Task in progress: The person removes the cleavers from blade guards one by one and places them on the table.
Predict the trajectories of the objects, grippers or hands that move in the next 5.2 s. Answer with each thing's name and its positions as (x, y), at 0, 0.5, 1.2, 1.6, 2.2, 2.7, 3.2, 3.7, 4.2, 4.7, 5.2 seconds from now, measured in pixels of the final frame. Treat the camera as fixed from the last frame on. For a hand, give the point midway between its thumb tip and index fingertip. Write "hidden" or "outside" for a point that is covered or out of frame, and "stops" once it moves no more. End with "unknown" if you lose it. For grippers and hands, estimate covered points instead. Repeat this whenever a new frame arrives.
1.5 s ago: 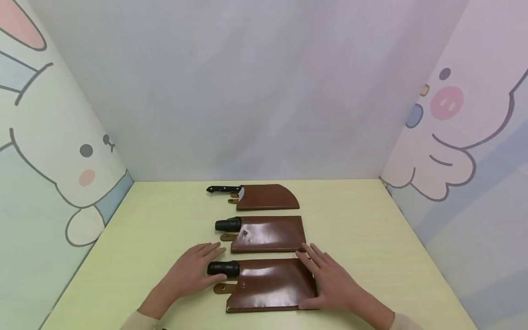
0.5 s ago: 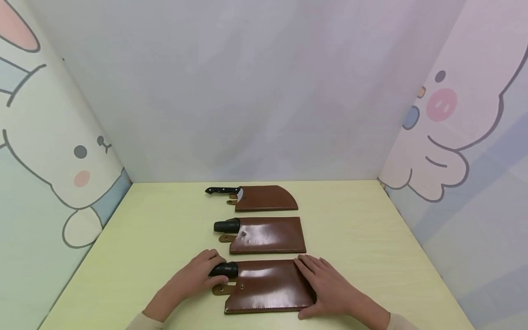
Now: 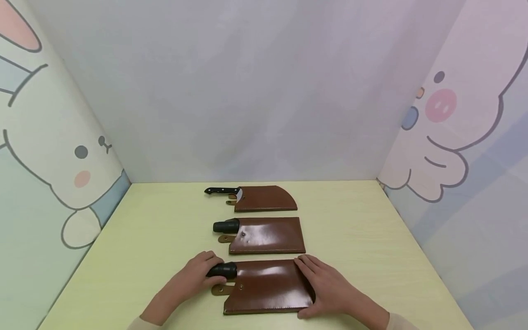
large black-bladed cleaver: (226, 270) (223, 263) (223, 253) (222, 254) (220, 257) (227, 261) (225, 264) (224, 265) (223, 267) (222, 268) (220, 269)
large brown leather blade guard: (270, 286) (267, 279) (268, 270) (268, 271) (271, 273) (275, 272) (277, 272) (278, 273) (280, 272) stops
left hand: (224, 278) (220, 271) (217, 262) (216, 262) (211, 264) (205, 264) (200, 264) (198, 264) (196, 263) (194, 264) (188, 267)
right hand: (296, 289) (297, 284) (300, 276) (301, 276) (303, 277) (307, 276) (309, 277) (310, 276) (312, 278) stops

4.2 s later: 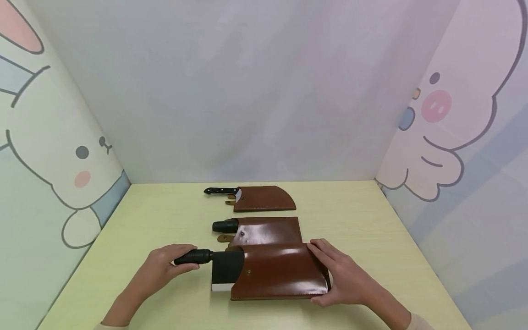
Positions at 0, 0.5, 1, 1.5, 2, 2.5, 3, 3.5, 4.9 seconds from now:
large black-bladed cleaver: (223, 266) (221, 267) (219, 268) (217, 268) (216, 269) (213, 269) (211, 272) (207, 273) (202, 286)
large brown leather blade guard: (279, 271) (280, 272) (282, 273) (284, 273) (288, 272) (290, 271) (294, 272) (301, 273) (316, 284)
left hand: (195, 263) (193, 263) (188, 266) (183, 266) (179, 267) (174, 267) (169, 268) (164, 270) (160, 281)
right hand: (311, 276) (312, 277) (313, 276) (316, 277) (319, 277) (322, 276) (326, 277) (333, 279) (346, 290)

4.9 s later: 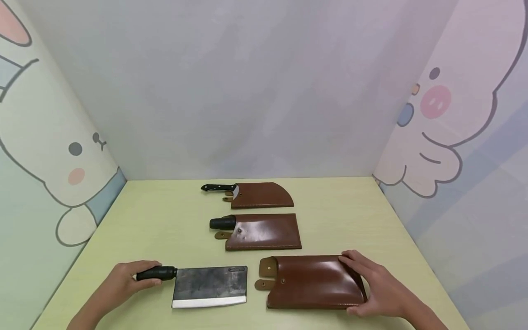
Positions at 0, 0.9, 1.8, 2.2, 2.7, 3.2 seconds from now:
left hand: (157, 280) (160, 282) (169, 261) (184, 239) (204, 226) (221, 226)
right hand: (344, 287) (341, 288) (337, 274) (328, 259) (309, 238) (294, 233)

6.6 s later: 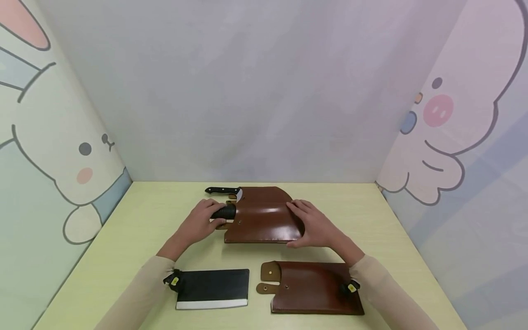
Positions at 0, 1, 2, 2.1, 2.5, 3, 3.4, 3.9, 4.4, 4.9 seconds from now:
medium black-bladed cleaver: (226, 212) (226, 213) (227, 215) (227, 216) (226, 215) (228, 219) (227, 221) (226, 222) stops
medium brown leather blade guard: (264, 223) (265, 224) (267, 225) (267, 226) (267, 225) (269, 225) (270, 225) (274, 224) (277, 224) (280, 226)
left hand: (224, 216) (222, 218) (216, 220) (215, 219) (212, 220) (209, 219) (206, 219) (202, 218) (197, 219) (195, 219)
right hand: (288, 226) (289, 227) (290, 229) (291, 229) (290, 229) (293, 229) (295, 229) (298, 229) (300, 229) (303, 229)

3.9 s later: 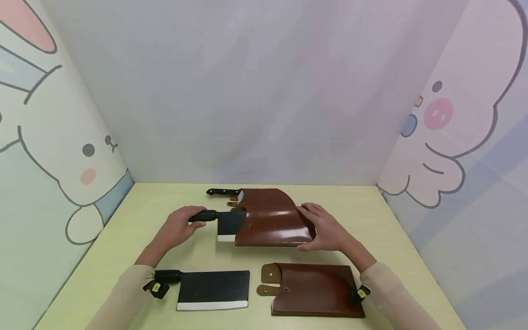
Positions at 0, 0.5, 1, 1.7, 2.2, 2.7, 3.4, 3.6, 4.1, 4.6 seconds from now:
medium black-bladed cleaver: (227, 223) (225, 224) (224, 225) (220, 227) (217, 229) (213, 235) (212, 238) stops
medium brown leather blade guard: (275, 225) (277, 226) (281, 227) (286, 229) (293, 230) (305, 231) (307, 237) stops
left hand: (203, 219) (199, 220) (196, 220) (188, 222) (182, 224) (176, 229) (176, 233) (176, 235) stops
right hand: (299, 230) (301, 230) (304, 231) (309, 233) (317, 234) (330, 237) (331, 240) (330, 240) (329, 242) (329, 244)

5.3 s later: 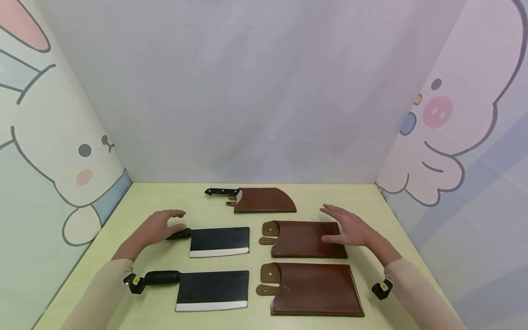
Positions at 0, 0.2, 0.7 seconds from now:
left hand: (182, 222) (189, 212) (205, 195)
right hand: (323, 226) (316, 219) (298, 203)

